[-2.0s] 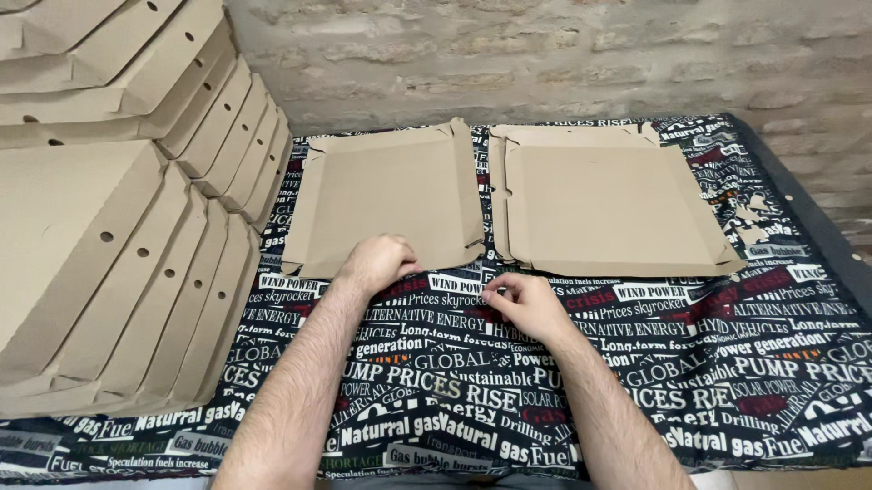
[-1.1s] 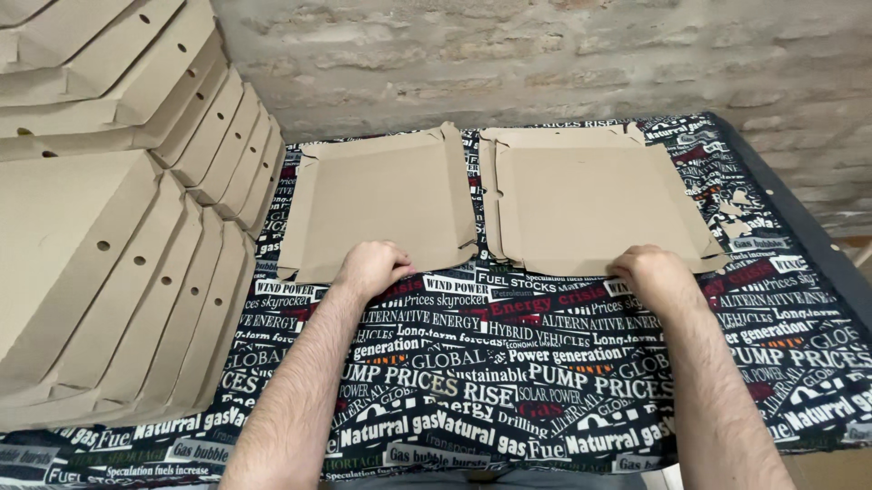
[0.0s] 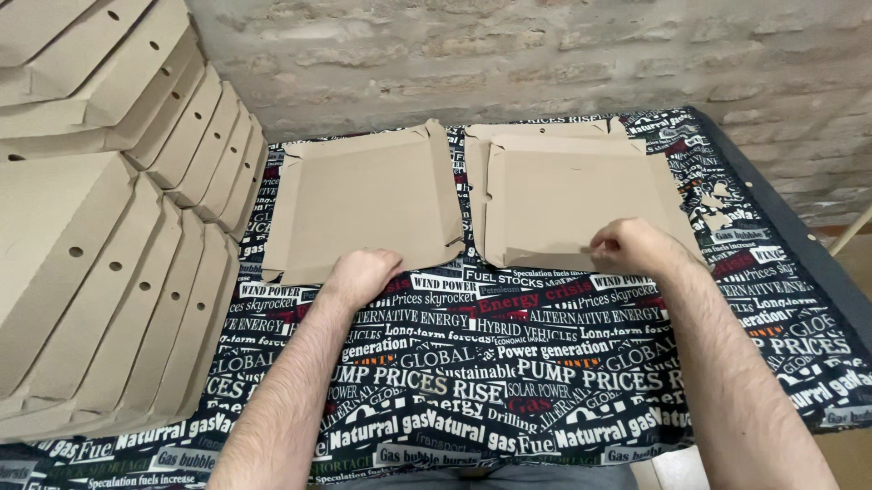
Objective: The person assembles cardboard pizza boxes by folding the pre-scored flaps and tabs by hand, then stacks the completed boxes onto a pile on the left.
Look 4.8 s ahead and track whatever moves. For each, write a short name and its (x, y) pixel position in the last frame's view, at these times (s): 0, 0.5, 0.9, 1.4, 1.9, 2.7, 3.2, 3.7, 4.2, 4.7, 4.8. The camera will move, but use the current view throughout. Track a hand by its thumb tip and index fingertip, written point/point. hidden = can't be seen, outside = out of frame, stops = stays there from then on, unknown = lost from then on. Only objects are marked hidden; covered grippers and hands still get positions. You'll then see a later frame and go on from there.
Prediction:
cardboard pizza box base: (367, 204) (368, 201) (367, 201) (359, 201) (427, 236) (480, 194) (488, 193) (475, 215) (465, 242) (500, 204) (505, 207)
cardboard pizza box lid with hole: (585, 204) (593, 197) (596, 202) (610, 197) stops
left hand: (400, 271)/(399, 266) (391, 258)/(394, 260) (387, 253)/(385, 261) (384, 246)/(387, 249) (446, 313)/(450, 306) (465, 287)/(461, 289) (464, 291)/(452, 267) (411, 275)/(412, 276) (354, 271)/(331, 250) (462, 293)/(460, 289) (459, 292)/(455, 289)
right hand: (595, 261)/(590, 252) (621, 244)/(618, 247) (606, 257)/(599, 260) (522, 281)/(518, 274) (523, 234)/(504, 247) (507, 239)/(511, 243) (518, 240)/(519, 239) (605, 234)/(549, 235) (558, 235)/(543, 240) (525, 250)/(529, 244) (531, 246)/(532, 238)

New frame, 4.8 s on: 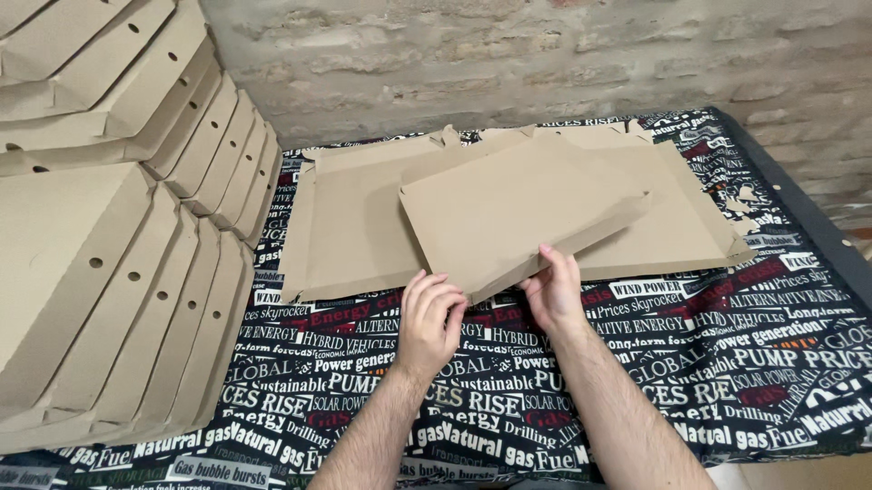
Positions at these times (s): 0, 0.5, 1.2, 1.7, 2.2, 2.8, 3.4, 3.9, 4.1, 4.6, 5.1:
cardboard pizza box base: (515, 214) (514, 217) (520, 209) (510, 208) (496, 222) (497, 208) (513, 216) (512, 198) (503, 201) (482, 239) (494, 225)
left hand: (468, 301)/(464, 298) (467, 305)/(470, 301) (463, 299)/(463, 300) (478, 303)/(465, 287) (397, 282)/(390, 281) (485, 325)/(471, 285) (478, 306)/(473, 305) (471, 300)/(464, 295) (478, 302)/(469, 289) (369, 285)/(366, 282) (392, 264)/(345, 247)
right hand: (542, 252)/(543, 244) (548, 249)/(546, 240) (536, 252)/(540, 242) (534, 252)/(537, 242) (634, 231)/(579, 223) (537, 245)/(550, 252) (540, 247)/(541, 247) (526, 253)/(532, 247) (519, 250)/(524, 243) (590, 225)/(573, 240) (584, 239)/(567, 236)

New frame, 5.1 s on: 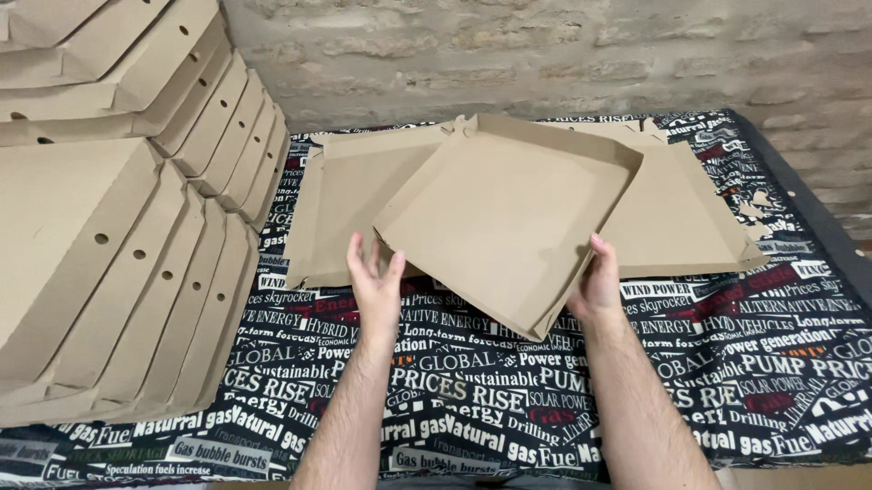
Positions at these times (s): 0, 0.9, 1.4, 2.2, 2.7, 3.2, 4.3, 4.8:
cardboard pizza box base: (507, 219) (382, 214) (380, 210) (383, 203) stops
cardboard pizza box lid with hole: (640, 206) (640, 206) (634, 210) (594, 207) (603, 208) (602, 210) (525, 204) (516, 211)
left hand: (401, 254)/(354, 235) (315, 256)/(275, 266) (353, 263)/(320, 245) (493, 250)/(492, 243) (518, 250)/(515, 249) (519, 258)/(519, 255) (385, 255)/(371, 249) (385, 247)/(379, 220)
right hand: (596, 238)/(578, 234) (575, 229)/(565, 220) (556, 287)/(565, 255) (556, 247)/(561, 252) (548, 248)/(554, 253) (541, 252)/(548, 256) (602, 232)/(585, 234) (615, 239)/(599, 235)

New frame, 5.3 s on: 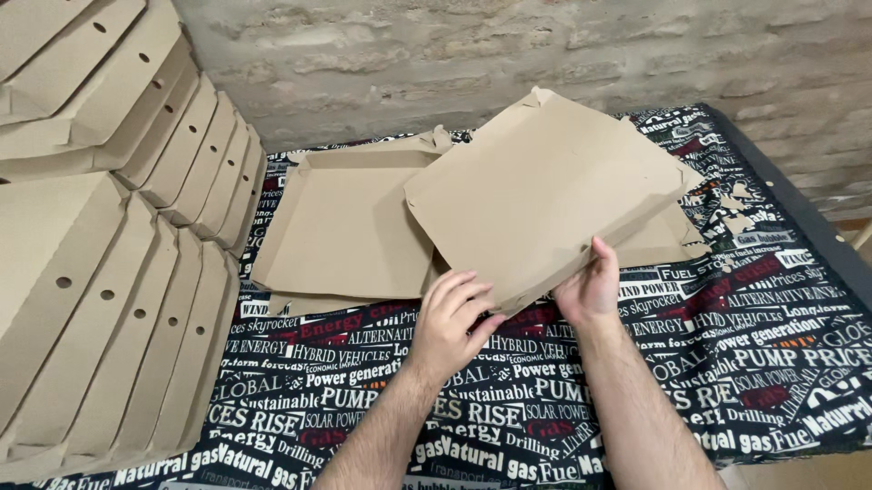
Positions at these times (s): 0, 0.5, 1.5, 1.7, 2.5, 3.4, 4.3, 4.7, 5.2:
cardboard pizza box lid with hole: (545, 196) (541, 186) (517, 232) (510, 223) (478, 207) (448, 168) (455, 166) (444, 177) (449, 229)
left hand: (507, 317)/(495, 304) (489, 304)/(487, 301) (396, 291)/(389, 289) (402, 280)/(390, 254) (406, 271)/(389, 257) (405, 269)/(367, 248) (416, 277)/(375, 249) (396, 268)/(364, 251) (386, 264)/(355, 248)
right hand: (594, 237)/(578, 229) (580, 253)/(578, 240) (647, 229)/(616, 230) (625, 237)/(610, 239) (558, 258)/(552, 241) (548, 253)/(544, 238) (557, 249)/(562, 250) (555, 245)/(554, 243) (560, 263)/(555, 271)

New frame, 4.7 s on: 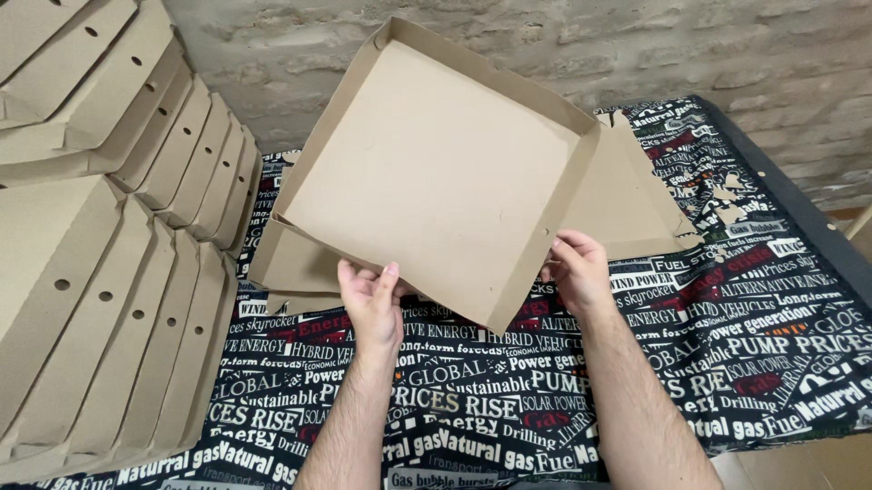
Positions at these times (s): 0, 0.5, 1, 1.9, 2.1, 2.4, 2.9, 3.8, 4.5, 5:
cardboard pizza box lid with hole: (437, 174) (444, 225) (422, 230) (469, 281) (483, 250) (517, 183) (515, 188) (477, 202) (553, 170) (584, 151)
left hand: (392, 266)/(359, 250) (382, 262)/(351, 246) (344, 268)/(326, 250) (348, 262)/(355, 256) (324, 250)/(367, 238) (432, 289)/(419, 266) (480, 300)/(481, 300) (409, 266)/(395, 256) (377, 283)/(345, 264) (299, 306)/(267, 293)
right hand: (549, 239)/(549, 237) (555, 257)/(550, 265) (622, 217)/(616, 217) (561, 236)/(546, 233) (581, 227)/(571, 229) (581, 223)/(587, 227) (558, 234)/(563, 230) (564, 241)/(558, 223) (632, 212)/(615, 219) (658, 221)/(636, 202)

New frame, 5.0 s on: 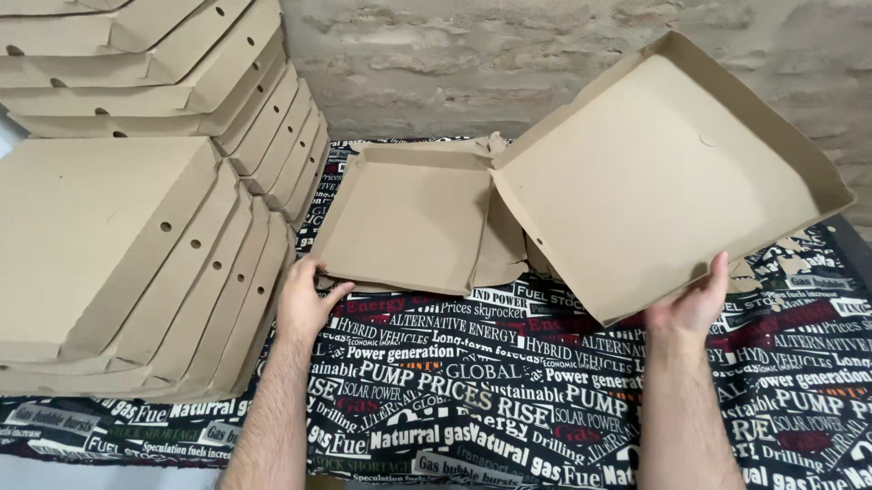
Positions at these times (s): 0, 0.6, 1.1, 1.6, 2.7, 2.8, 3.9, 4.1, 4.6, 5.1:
cardboard pizza box lid with hole: (657, 177) (636, 128) (517, 113) (473, 109) (418, 144) (420, 145) (427, 215) stops
left hand: (351, 284)/(323, 268) (367, 284)/(339, 288) (381, 288)/(348, 287) (382, 289)/(349, 289) (381, 290)/(350, 288) (380, 291)/(350, 289) (376, 299)/(357, 258) stops
right hand: (726, 256)/(703, 235) (657, 186)/(679, 169) (532, 138)/(548, 110) (490, 126)/(505, 98) (425, 152)/(429, 126) (425, 154)/(431, 128) (442, 290)/(426, 258) (488, 236)/(495, 220) (508, 227)/(527, 244) (510, 245)/(530, 260)

